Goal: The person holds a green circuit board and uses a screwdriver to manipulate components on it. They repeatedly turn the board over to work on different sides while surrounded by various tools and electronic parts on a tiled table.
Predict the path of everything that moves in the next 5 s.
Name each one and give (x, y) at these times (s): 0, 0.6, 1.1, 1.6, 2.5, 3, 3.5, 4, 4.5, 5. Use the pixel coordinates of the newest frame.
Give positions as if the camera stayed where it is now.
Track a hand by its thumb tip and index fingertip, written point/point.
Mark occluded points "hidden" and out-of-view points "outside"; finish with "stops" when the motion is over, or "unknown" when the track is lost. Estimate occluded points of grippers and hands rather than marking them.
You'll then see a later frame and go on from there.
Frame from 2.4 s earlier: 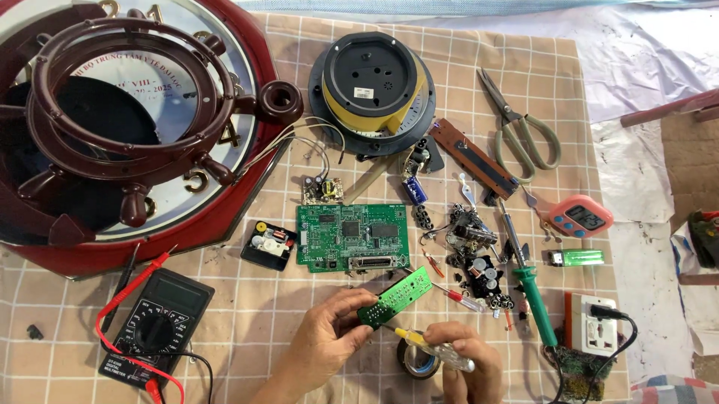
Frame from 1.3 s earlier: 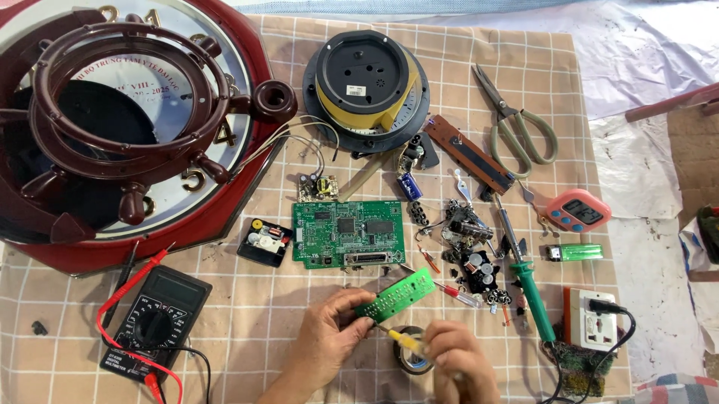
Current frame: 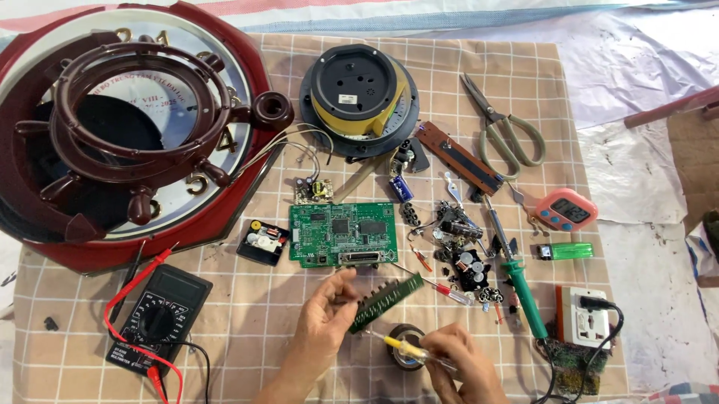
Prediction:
narrow green circuit board: (385, 302) (398, 314) (387, 302) (390, 298) (395, 299) (378, 296) (376, 281) (370, 276) (373, 281) (373, 282)
yellow screwdriver with clear handle: (409, 348) (407, 366) (413, 359) (415, 357) (417, 357) (404, 344) (409, 334) (430, 346) (434, 348) (429, 345)
left hand: (354, 309)/(358, 279) (386, 318)/(397, 300) (371, 306)/(384, 284) (373, 308)/(384, 279) (384, 315)/(393, 283) (382, 308)/(388, 277) (375, 303)/(373, 269) (356, 294)/(356, 266) (361, 297)/(364, 271) (360, 295)/(362, 270)
right hand: (426, 359)/(419, 345) (421, 378)/(415, 353) (419, 373)/(419, 349) (423, 369)/(421, 346) (423, 369)/(416, 343) (407, 349)/(408, 332) (423, 345)/(407, 322) (459, 372)/(456, 360) (461, 369)/(472, 365) (450, 362)/(455, 367)

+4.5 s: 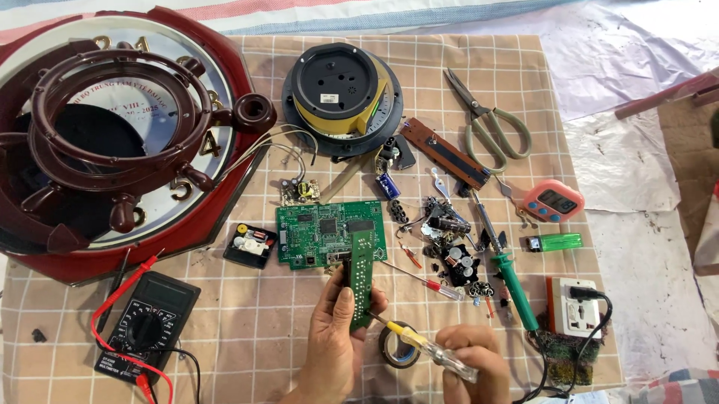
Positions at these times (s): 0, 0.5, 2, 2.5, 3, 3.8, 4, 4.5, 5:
narrow green circuit board: (361, 278) (360, 279) (375, 286) (368, 291) (385, 311) (391, 317) (398, 329) (413, 327) (398, 342)
yellow screwdriver with clear handle: (420, 342) (416, 339) (423, 345) (443, 317) hidden hidden hidden hidden hidden
left hand: (348, 294)/(351, 268) (347, 293)/(350, 268) (366, 294)/(375, 275) (356, 288)/(361, 276) (368, 302)/(381, 292) (359, 338)/(350, 296) (366, 348)/(360, 305) (366, 339)/(369, 320) (348, 346)/(351, 335)
right hand: (446, 362)/(458, 357) (436, 356)/(441, 360) (462, 376)/(463, 384) (445, 276)/(438, 261) (416, 292)/(398, 297) (439, 307)/(412, 273) (447, 333)/(415, 298) (450, 329)/(432, 303) (434, 356)/(423, 321)

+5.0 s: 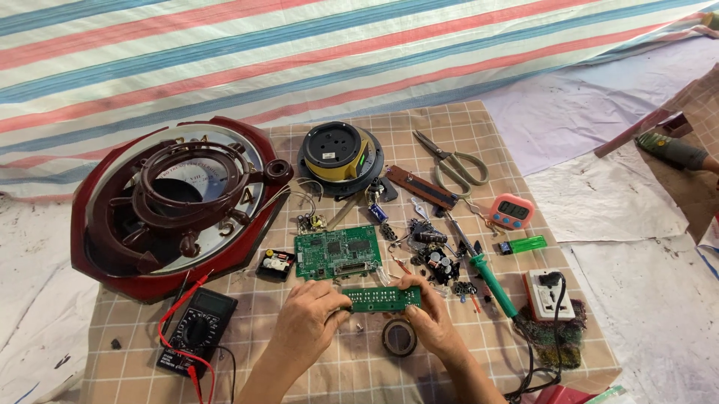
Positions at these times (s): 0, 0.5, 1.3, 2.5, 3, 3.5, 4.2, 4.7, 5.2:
narrow green circuit board: (380, 300) (359, 315) (356, 300) (378, 284) (378, 284) (378, 284) (353, 293) (345, 292) (351, 298)
left hand: (346, 317)/(348, 305) (332, 324)/(330, 322) (325, 301)/(331, 294) unknown
right hand: (407, 308)/(400, 288) (382, 328)/(377, 306) (404, 305)/(398, 280) (418, 306)/(418, 307) (423, 305)/(423, 304) (441, 307)/(428, 308) (571, 352)/(556, 329) unknown

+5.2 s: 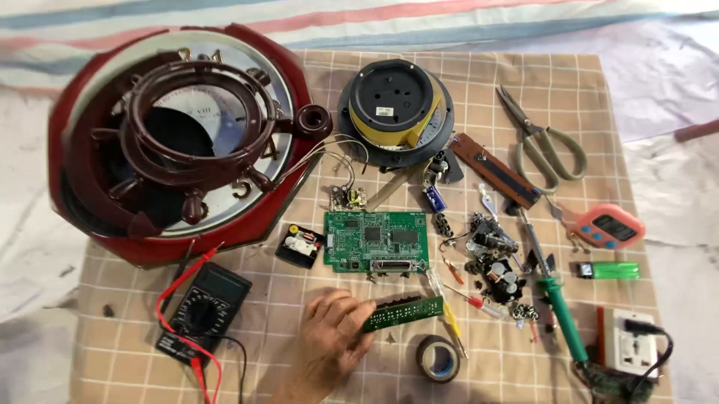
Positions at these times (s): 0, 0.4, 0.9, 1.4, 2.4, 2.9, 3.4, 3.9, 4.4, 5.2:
narrow green circuit board: (402, 313) (386, 307) (387, 306) (389, 317) (378, 321) (378, 319) (400, 314) (393, 313) (386, 313) (397, 314)
yellow screwdriver with clear handle: (448, 315) (447, 314) (445, 311) (443, 309) hidden hidden (427, 288) stops
left hand: (373, 331)/(369, 301) (371, 328)/(360, 303) (367, 326)/(359, 297) (361, 334)/(360, 308) (360, 336)/(357, 307) (355, 334)/(353, 305) (374, 333)/(368, 306) (373, 335)/(364, 305) stops

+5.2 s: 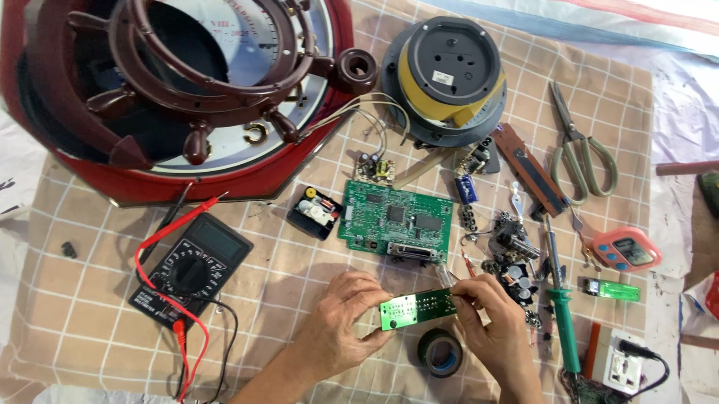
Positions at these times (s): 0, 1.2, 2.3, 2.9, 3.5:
narrow green circuit board: (418, 307) (407, 310) (430, 343) (427, 347) (432, 337)
left hand: (395, 326)/(389, 295) (394, 328)/(391, 295) (414, 341)/(424, 336) (416, 354)/(421, 343) (414, 340)/(422, 330)
right hand: (454, 297)/(451, 294) (408, 306)/(410, 289) (446, 347)/(438, 319) (448, 357)/(462, 332) (437, 342)/(437, 340)

